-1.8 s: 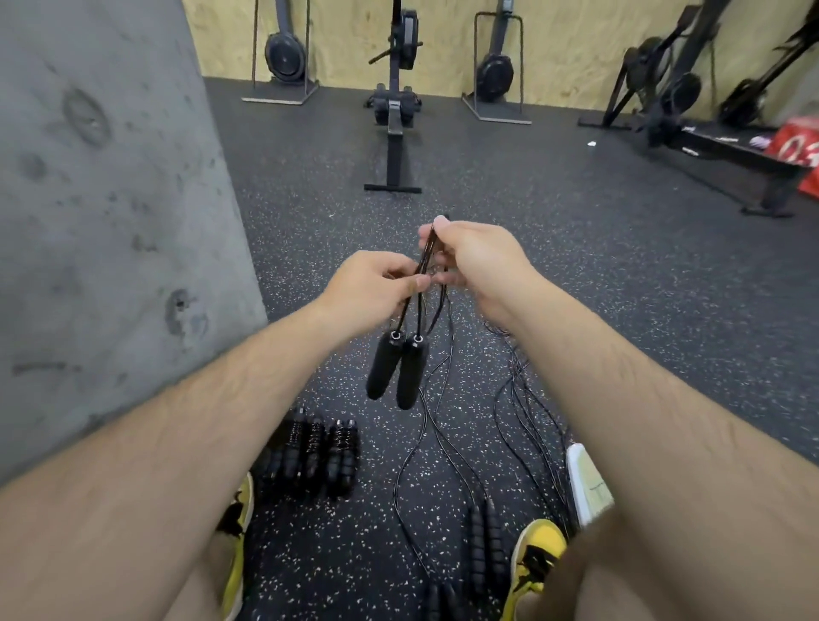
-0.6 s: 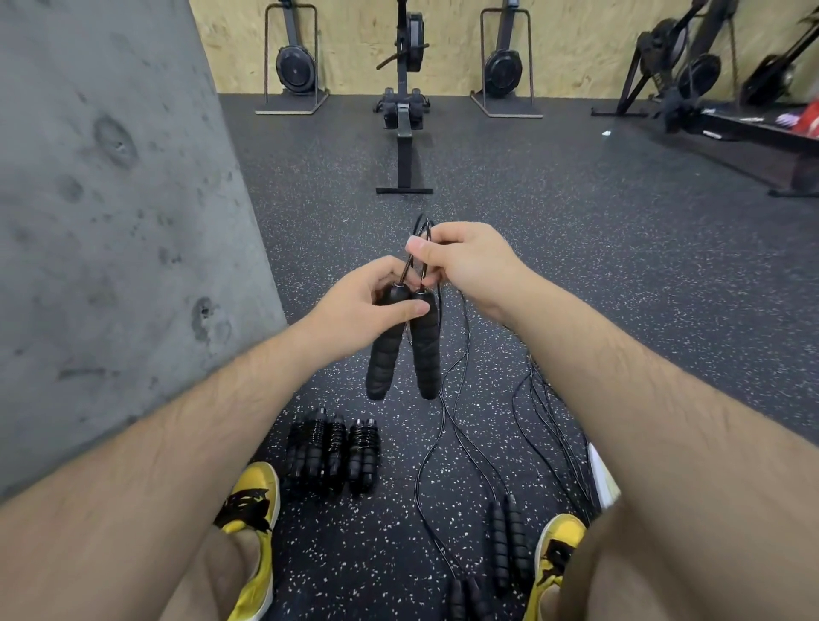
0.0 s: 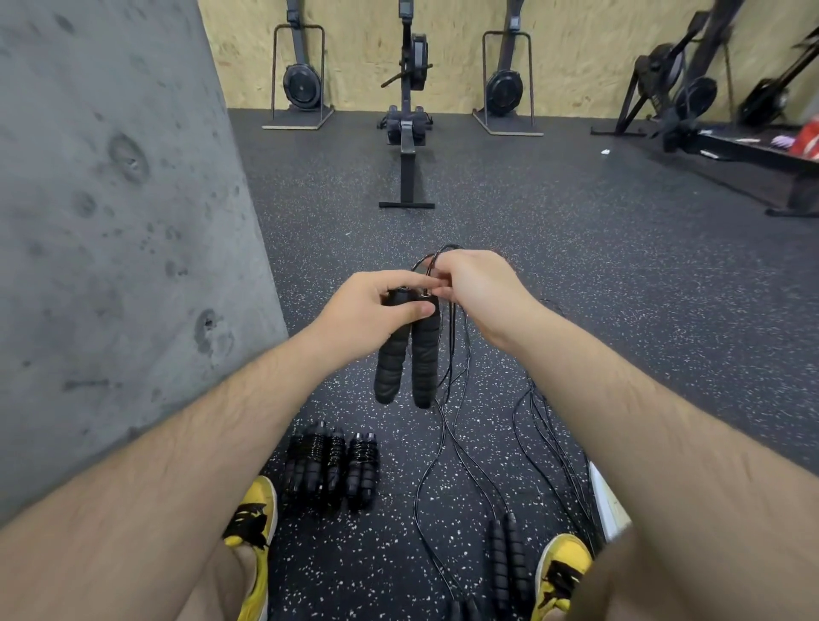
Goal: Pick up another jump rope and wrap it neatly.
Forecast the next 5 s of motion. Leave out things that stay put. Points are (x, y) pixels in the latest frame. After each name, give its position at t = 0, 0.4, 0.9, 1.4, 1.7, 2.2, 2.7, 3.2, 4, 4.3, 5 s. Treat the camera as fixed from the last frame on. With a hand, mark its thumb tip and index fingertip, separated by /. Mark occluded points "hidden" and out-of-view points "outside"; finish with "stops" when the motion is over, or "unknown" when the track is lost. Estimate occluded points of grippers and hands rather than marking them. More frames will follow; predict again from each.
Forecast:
black jump rope with foam handles: (408, 346) (420, 302) (432, 296) (430, 278) (429, 273) (424, 231) (388, 226) (391, 276) (394, 277) (393, 280) (379, 248)
left hand: (428, 307)/(438, 287) (424, 266)/(423, 255) (437, 327)/(437, 248) (426, 301)/(407, 269) (430, 302)/(414, 256) (429, 256)/(438, 201) (390, 250)/(396, 191) (387, 302)/(416, 261) (391, 300)/(396, 244) (393, 306)/(380, 260) (388, 275)/(365, 236)
right hand: (440, 266)/(429, 278) (393, 356)/(444, 274) (438, 321)/(439, 270) (446, 301)/(451, 263) (436, 289)/(453, 257) (443, 268)/(481, 211) (318, 320)/(310, 334) (441, 276)/(447, 282) (443, 261)/(443, 274) (437, 249)/(430, 256) (391, 286)/(396, 307)

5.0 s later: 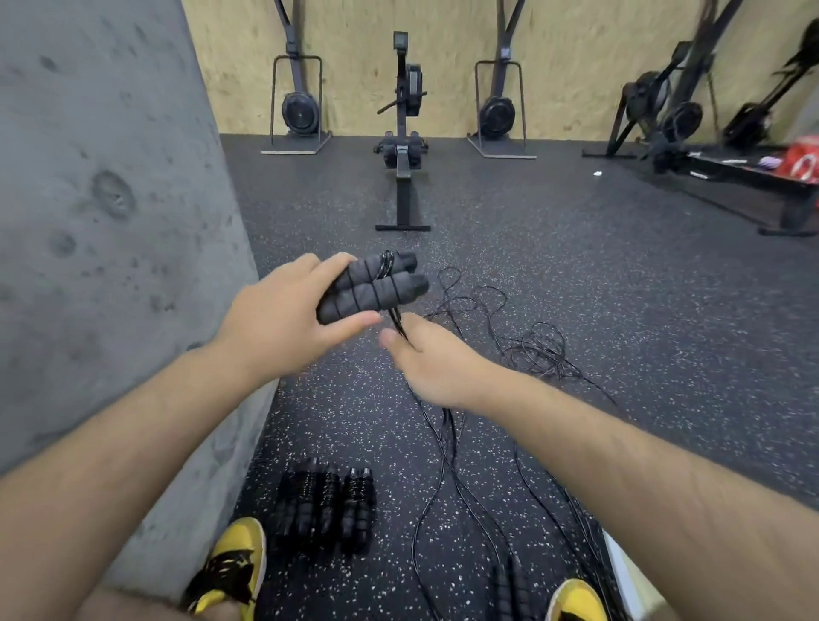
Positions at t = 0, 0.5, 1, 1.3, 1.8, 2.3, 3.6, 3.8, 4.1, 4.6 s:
black jump rope with foam handles: (370, 287) (344, 323) (391, 354) (381, 307) (333, 311) (372, 368) (374, 302) (381, 326) (412, 365) (393, 309)
left hand: (379, 318)/(355, 274) (338, 352)/(324, 302) (388, 389)/(390, 328) (390, 339)/(375, 292) (340, 338)/(317, 299) (369, 395)/(374, 337) (381, 337)/(344, 272) (393, 363)/(362, 303) (409, 406)/(399, 333) (380, 348)/(366, 271)
right hand: (383, 327)/(389, 347) (397, 315)/(411, 323) (429, 325)/(414, 326) (390, 335)/(383, 363) (384, 345)/(405, 370) (409, 307)/(405, 314) (393, 353)/(406, 387) (416, 319)/(429, 330) (426, 300)/(422, 307) (385, 346)/(382, 374)

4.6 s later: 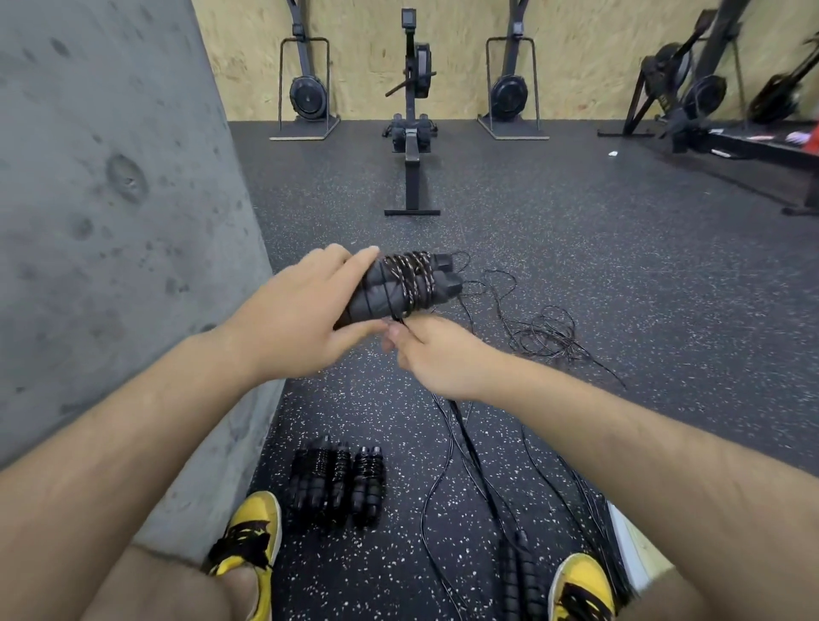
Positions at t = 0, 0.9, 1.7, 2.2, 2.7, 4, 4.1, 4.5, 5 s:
black jump rope with foam handles: (398, 286) (403, 340) (362, 295) (408, 342) (433, 302) (462, 300) (449, 274) (373, 230) (363, 222)
left hand: (385, 322)/(371, 248) (373, 374)/(397, 301) (347, 330)/(339, 281) (380, 360)/(396, 311) (386, 343)/(399, 283) (406, 342)/(421, 274) (402, 324)/(405, 239) (377, 277)/(358, 233) (373, 242)/(339, 180)
right hand: (391, 322)/(388, 349) (413, 280)/(408, 284) (367, 345)/(387, 375) (415, 280)/(411, 288) (411, 335)/(422, 362) (430, 312)/(419, 337) (439, 323)/(421, 356) (387, 304)/(381, 308) (405, 255)/(390, 245)

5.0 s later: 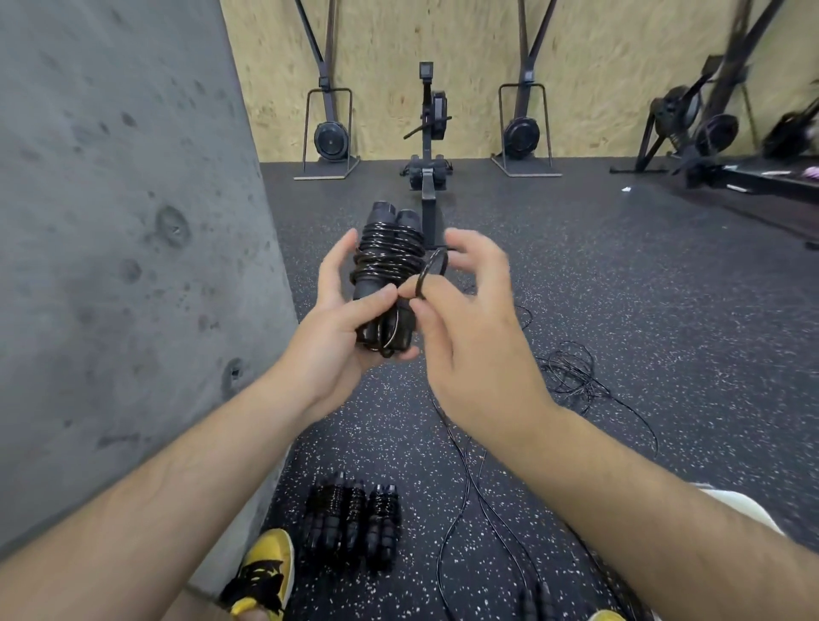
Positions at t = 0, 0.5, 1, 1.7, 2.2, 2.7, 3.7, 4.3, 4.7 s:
black jump rope with foam handles: (388, 274) (397, 279) (407, 276) (405, 278) (402, 281) (411, 281) (407, 293) (358, 317) (332, 402)
left hand: (397, 292)/(366, 235) (382, 325)/(383, 230) (418, 331)/(389, 233) (408, 318)/(388, 232) (396, 329)/(389, 234) (405, 334)/(402, 233) (416, 359)/(411, 259) (349, 361)/(338, 294) (338, 429)/(328, 386)
right hand: (427, 305)/(413, 295) (452, 288)/(438, 262) (456, 293)/(450, 309) (454, 313)/(440, 309) (435, 314)/(420, 301) (420, 307)/(415, 292) (416, 314)/(406, 301) (368, 350)/(367, 298) (343, 426)/(336, 383)

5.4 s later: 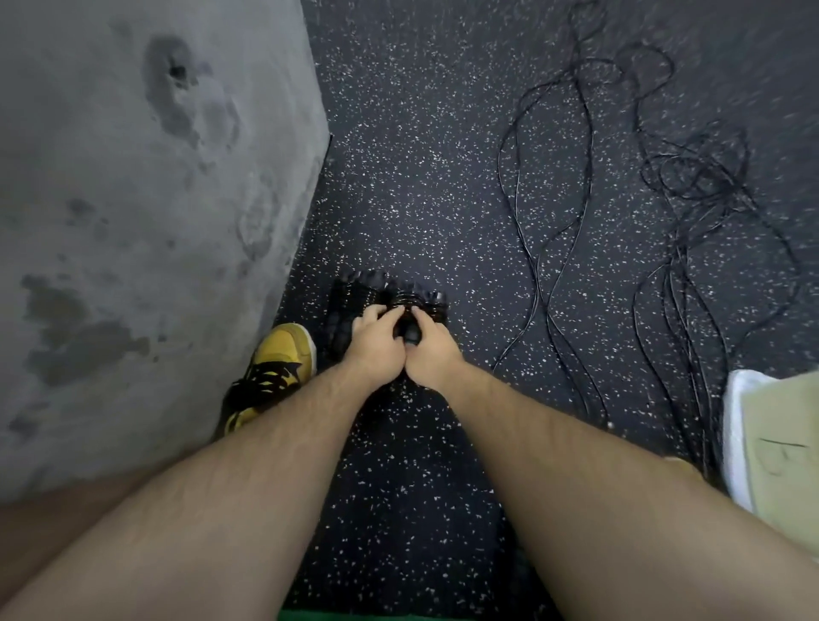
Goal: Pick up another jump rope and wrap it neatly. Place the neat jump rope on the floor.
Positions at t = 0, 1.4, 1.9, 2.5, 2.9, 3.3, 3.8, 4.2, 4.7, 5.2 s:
black jump rope with foam handles: hidden (550, 549) (581, 527) hidden hidden hidden hidden hidden hidden hidden
left hand: (394, 335)/(399, 307) (525, 441)/(516, 453) (530, 357)/(539, 380) outside outside outside unknown
right hand: (409, 341)/(417, 306) (534, 470)/(527, 472) (540, 410)/(537, 424) outside outside outside unknown

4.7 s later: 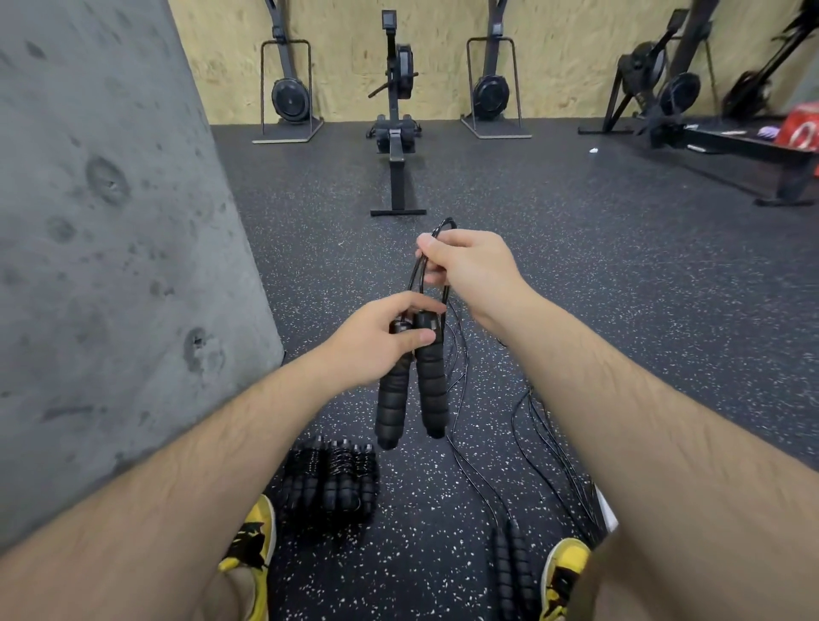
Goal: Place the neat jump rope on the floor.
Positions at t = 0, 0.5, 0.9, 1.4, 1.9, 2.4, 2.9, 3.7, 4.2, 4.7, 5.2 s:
black jump rope with foam handles: (412, 379) (407, 318) (408, 305) (416, 295) (417, 290) (395, 236) (327, 270) (349, 296) (349, 296) (368, 289) (335, 267)
left hand: (430, 334)/(445, 309) (392, 263)/(397, 252) (422, 311)/(398, 263) (388, 316)/(385, 281) (427, 325)/(423, 249) (394, 268)/(385, 190) (320, 297)/(324, 225) (339, 323)/(348, 259) (347, 317)/(342, 248) (366, 316)/(367, 261) (339, 295)/(319, 242)
right hand: (423, 238)/(423, 262) (378, 367)/(418, 289) (417, 340)/(423, 284) (424, 323)/(452, 270) (429, 309)/(439, 272) (355, 324)/(367, 292) (325, 314)/(329, 317) (371, 297)/(390, 292) (400, 276)/(394, 278) (413, 281)/(399, 286) (370, 307)/(376, 331)

